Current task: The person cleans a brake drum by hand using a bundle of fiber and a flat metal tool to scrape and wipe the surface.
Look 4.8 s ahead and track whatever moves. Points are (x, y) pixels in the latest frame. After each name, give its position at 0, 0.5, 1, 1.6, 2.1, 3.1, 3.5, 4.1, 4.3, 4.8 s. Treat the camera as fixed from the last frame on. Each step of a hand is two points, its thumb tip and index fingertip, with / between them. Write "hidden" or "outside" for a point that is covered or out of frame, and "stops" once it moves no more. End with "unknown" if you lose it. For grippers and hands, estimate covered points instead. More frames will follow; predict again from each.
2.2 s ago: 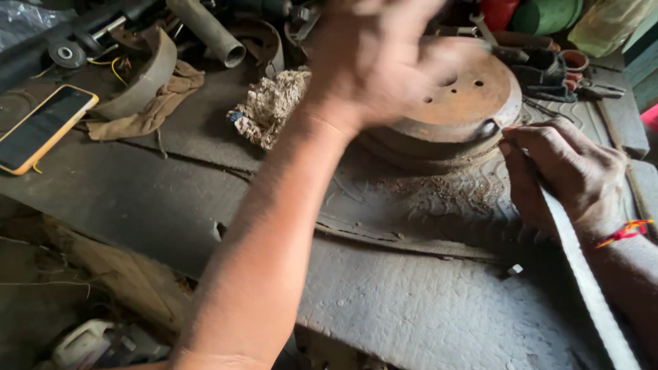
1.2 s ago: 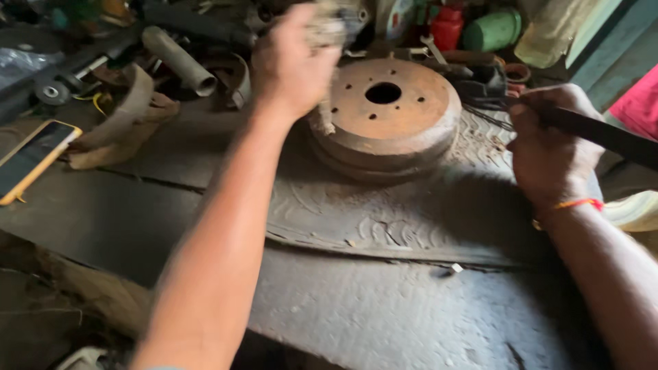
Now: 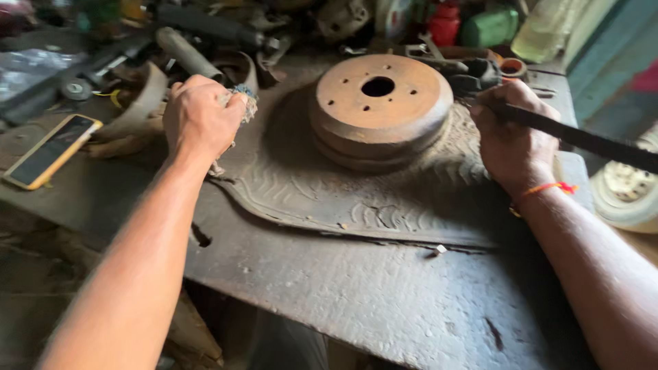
bundle of cleaning fiber: (228, 113) (222, 117) (223, 119) (227, 118) (225, 116) (225, 118) (228, 116) (227, 118) (228, 114) (249, 113)
flat metal blade: (578, 138) (551, 127) (529, 52) (514, 107) (499, 109) (508, 99) (520, 93) (493, 94) (505, 97) (469, 117)
left hand: (242, 98)/(229, 104) (240, 111)/(237, 113) (244, 110)/(238, 114) (243, 108)/(238, 109) (243, 108)/(238, 111) (246, 108)/(241, 111) (243, 109)/(240, 110) (247, 107)/(239, 111) (247, 105)/(239, 107) (278, 102)/(264, 109)
right hand: (476, 107)/(485, 106) (471, 105)/(473, 100) (450, 86)/(450, 74) (439, 108)/(444, 106) (447, 118)/(451, 118) (475, 104)/(474, 103) (461, 105)/(461, 105) (448, 102)/(448, 104) (452, 109)/(454, 117) (438, 109)/(435, 121)

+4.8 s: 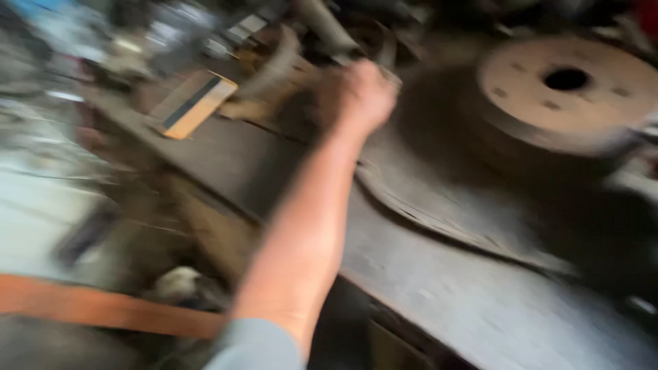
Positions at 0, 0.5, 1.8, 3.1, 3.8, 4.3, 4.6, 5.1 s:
bundle of cleaning fiber: (370, 87) (345, 88) stops
flat metal blade: (648, 134) outside outside outside outside outside outside outside
left hand: (394, 79)/(373, 85) (360, 80)/(351, 83) (359, 81)/(348, 84) (359, 79)/(351, 78) (360, 76)/(349, 76) (361, 77)/(347, 78) (364, 75)/(349, 76) (360, 78)/(345, 82)
right hand: (602, 117)/(587, 131) (654, 127)/(643, 134) (642, 121)/(631, 128) outside (580, 144)/(584, 134) (612, 129)/(613, 131) (596, 138)/(595, 133) (611, 138)/(605, 132)

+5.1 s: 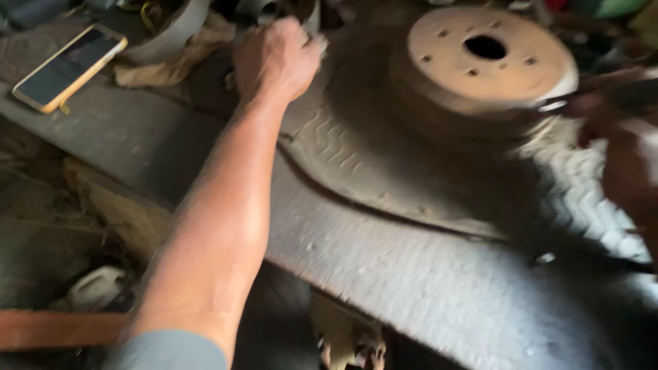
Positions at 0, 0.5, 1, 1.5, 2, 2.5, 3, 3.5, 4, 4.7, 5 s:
flat metal blade: (627, 95) (619, 101) (612, 97) (605, 93) (599, 199) (541, 233) (526, 228) (520, 227) (504, 240) (600, 243) (644, 192)
left hand: (313, 42)/(297, 46) (312, 39)/(299, 40) (309, 37)/(299, 36) (312, 39)/(300, 34) (313, 37)/(302, 36) (314, 38)/(299, 40) (316, 36)/(298, 35) (326, 38)/(307, 44) (318, 38)/(301, 45) (310, 39)/(300, 43) (306, 41)/(301, 42)
right hand: (559, 108)/(554, 102) (552, 108)/(550, 102) (600, 110)/(603, 99) (609, 113)/(615, 108) (531, 142)/(544, 130) (496, 146)/(489, 129) (492, 148)/(478, 125) (495, 162)/(491, 135) (484, 154)/(474, 136) (541, 144)/(549, 136) (568, 123)/(581, 126)

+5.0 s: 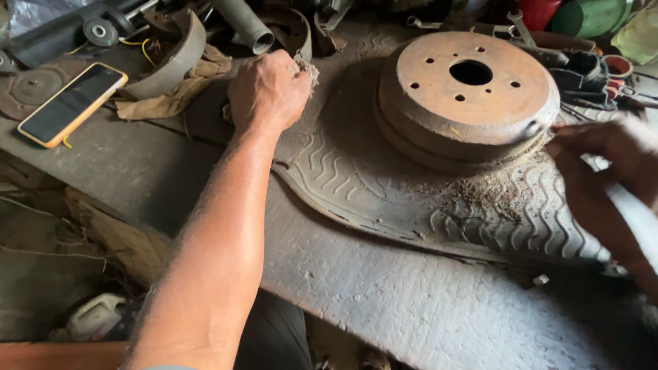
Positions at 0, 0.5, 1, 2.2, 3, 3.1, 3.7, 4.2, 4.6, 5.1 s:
rusty brake drum: (468, 99) (468, 99) (468, 99) (468, 99) (481, 129) (488, 122) (474, 124) (473, 127) (475, 126) (482, 129)
bundle of cleaning fiber: (288, 80) (288, 82) (289, 81) (443, 49) (413, 77) (413, 70) (404, 78) (403, 80) (406, 76) (414, 73)
flat metal blade: (629, 208) (642, 186) outside outside outside outside outside outside outside outside
left hand: (301, 70)/(296, 71) (305, 72)/(295, 73) (304, 73)/(297, 76) (465, 35)/(452, 31) (516, 86)/(496, 82) (508, 80)/(485, 91) (511, 86)/(493, 86) (512, 87)/(496, 85) (507, 89)/(489, 96) (506, 101)/(483, 108)
right hand: (553, 143)/(565, 145) (563, 131)/(580, 129) (567, 113)/(581, 108) (597, 108)/(612, 112) (639, 119)/(649, 124) (609, 154)/(623, 158) (577, 163)/(592, 164) (576, 165)/(584, 169) (607, 142)/(614, 148) (586, 156)/(595, 161)

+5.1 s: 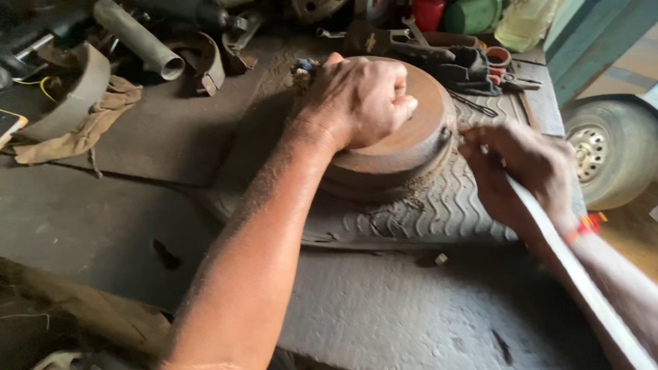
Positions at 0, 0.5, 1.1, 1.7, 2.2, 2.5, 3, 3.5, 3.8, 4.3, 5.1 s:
flat metal blade: (555, 245) (556, 210) (537, 177) (545, 143) (546, 145) (540, 152) (532, 188) (531, 201) (521, 188) (581, 151) (569, 155)
left hand: (401, 100)/(385, 108) (407, 99)/(389, 102) (400, 95)/(387, 101) (400, 94)/(390, 100) (400, 93)/(390, 97) (403, 90)/(392, 93) (399, 89)/(389, 94) (400, 87)/(391, 91) (399, 87)/(389, 92) (406, 82)/(391, 84) (395, 89)/(399, 89)
right hand: (466, 143)/(473, 147) (459, 124)/(464, 120) (465, 134)/(474, 136) (471, 128)/(484, 128) (473, 125)/(484, 127) (470, 132)/(486, 131) (463, 153)/(470, 151) (460, 153)/(474, 156) (455, 151)/(469, 154) (484, 127)/(498, 128) (473, 120)/(486, 118)

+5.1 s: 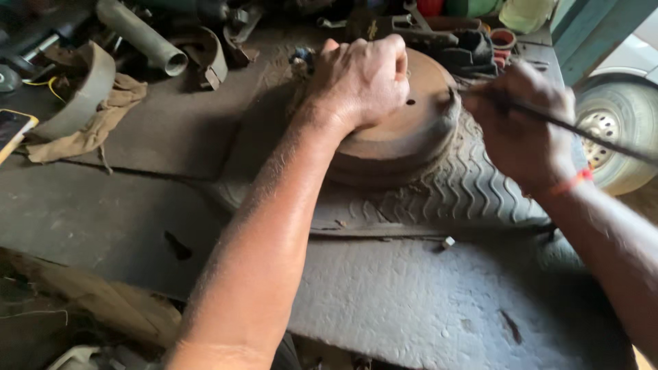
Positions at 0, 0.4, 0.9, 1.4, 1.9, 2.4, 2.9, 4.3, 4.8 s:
rusty brake drum: (386, 115) (387, 115) (376, 114) (380, 116) (380, 112) (380, 113) (373, 112) (376, 128) (378, 132)
flat metal blade: (576, 131) (567, 148) (561, 119) (556, 145) (557, 223) (551, 153) (588, 119) (571, 109) (561, 134)
left hand: (394, 72)/(398, 72) (399, 71)/(398, 71) (384, 72)/(387, 76) (388, 71)/(387, 69) (383, 66)/(387, 73) (386, 71)/(390, 71) (411, 54)/(396, 56) (420, 76)/(399, 84) (420, 73)/(400, 79)
right hand: (475, 100)/(488, 97) (473, 100)/(487, 98) (463, 86)/(479, 80) (464, 94)/(481, 97) (461, 125)/(470, 127) (466, 105)/(477, 104) (482, 92)/(497, 90) (463, 97)/(471, 96) (460, 100)/(475, 102)

